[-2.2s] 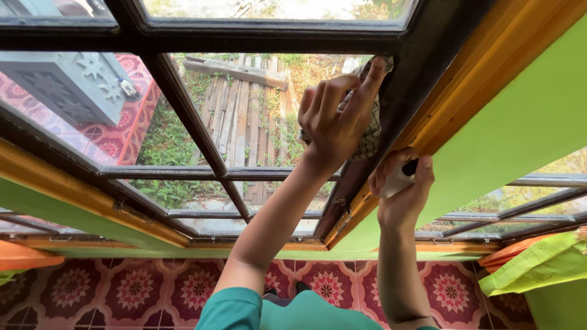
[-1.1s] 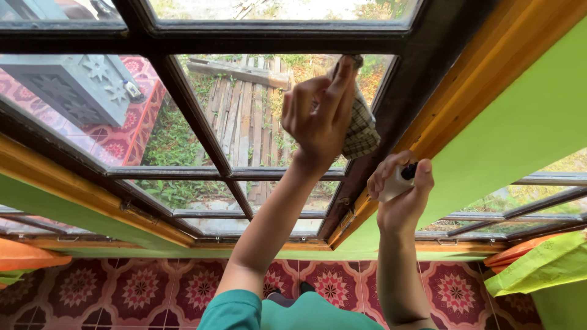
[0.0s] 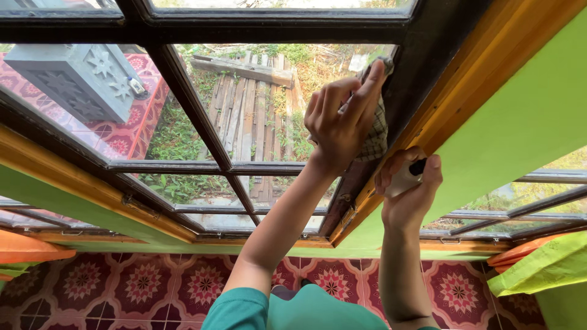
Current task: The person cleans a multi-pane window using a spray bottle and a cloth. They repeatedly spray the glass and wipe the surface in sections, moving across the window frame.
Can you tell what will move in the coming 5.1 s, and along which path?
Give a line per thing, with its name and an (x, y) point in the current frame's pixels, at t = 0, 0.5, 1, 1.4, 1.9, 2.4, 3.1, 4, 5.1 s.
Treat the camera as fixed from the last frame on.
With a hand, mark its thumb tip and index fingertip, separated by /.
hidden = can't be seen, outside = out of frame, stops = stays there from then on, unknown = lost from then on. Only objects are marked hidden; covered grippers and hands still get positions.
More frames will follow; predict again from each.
checkered cloth: (373, 119) (339, 133) (350, 132) (346, 133) (264, 127) (215, 125) (213, 128) (218, 126) (237, 181)
small white spray bottle with black nozzle: (404, 178) (380, 175) (390, 178) (391, 181) (329, 179) (282, 176) (276, 180) (302, 180) (284, 204)
left hand: (379, 81)/(378, 70) (332, 91)/(326, 89) (355, 98)/(349, 88) (349, 94)/(349, 81) (268, 89)/(247, 81) (209, 92)/(190, 88) (208, 92)/(186, 87) (203, 97)/(180, 85) (232, 167)/(223, 158)
right hand: (440, 159)/(402, 165) (413, 154)/(380, 162) (428, 159)/(391, 164) (432, 164)/(393, 165) (361, 157)/(330, 167) (303, 152)/(283, 168) (297, 157)/(279, 170) (326, 156)/(304, 170) (302, 180)/(285, 194)

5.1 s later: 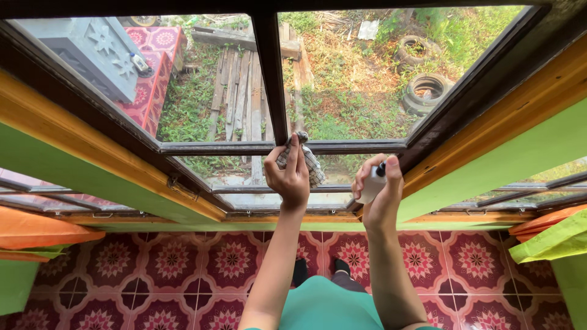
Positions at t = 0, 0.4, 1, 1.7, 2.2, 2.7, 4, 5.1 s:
checkered cloth: (307, 160) (307, 164) (317, 158) (314, 154) (351, 156) (374, 153) (430, 157) (449, 137)
small white spray bottle with black nozzle: (372, 183) (365, 191) (369, 192) (388, 180) (405, 174) (429, 181) (451, 194) (466, 183)
left hand: (299, 146)/(295, 137) (297, 148)/(295, 136) (311, 147)/(306, 138) (305, 142)/(300, 136) (352, 145)/(349, 138) (365, 138)/(362, 132) (423, 136)/(427, 127) (440, 118)/(450, 106)
right hand: (397, 159)/(370, 173) (385, 167)/(363, 180) (390, 167)/(366, 182) (408, 154)/(384, 171) (426, 149)/(400, 166) (450, 156)/(424, 173) (478, 173)/(449, 184) (498, 163)/(468, 167)

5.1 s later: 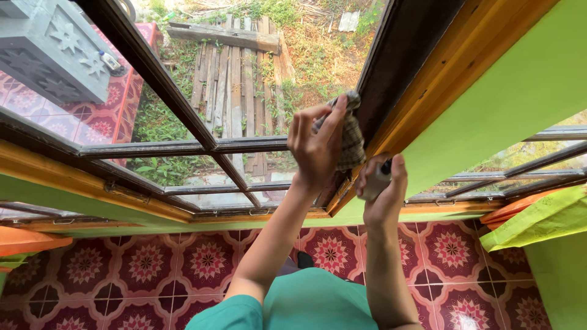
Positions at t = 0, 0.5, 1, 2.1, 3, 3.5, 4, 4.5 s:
checkered cloth: (349, 133) (349, 126) (352, 117) (342, 67) (210, 72) (168, 73) (203, 115) (217, 141)
small white spray bottle with black nozzle: (376, 181) (388, 172) (385, 170) (381, 159) (309, 149) (294, 152) (295, 162) (284, 168)
left hand: (341, 112)/(343, 99) (340, 102)/(345, 87) (341, 91)/(344, 74) (328, 31)/(329, 10) (180, 32)/(161, 15) (134, 35)/(99, 19) (181, 88)/(163, 84) (201, 118)/(190, 118)
right hand: (403, 158)/(379, 163) (420, 149)/(388, 158) (417, 147)/(387, 151) (418, 132)/(379, 149) (337, 118)/(309, 134) (320, 120)/(295, 139) (318, 132)/(295, 152) (301, 137)/(283, 158)

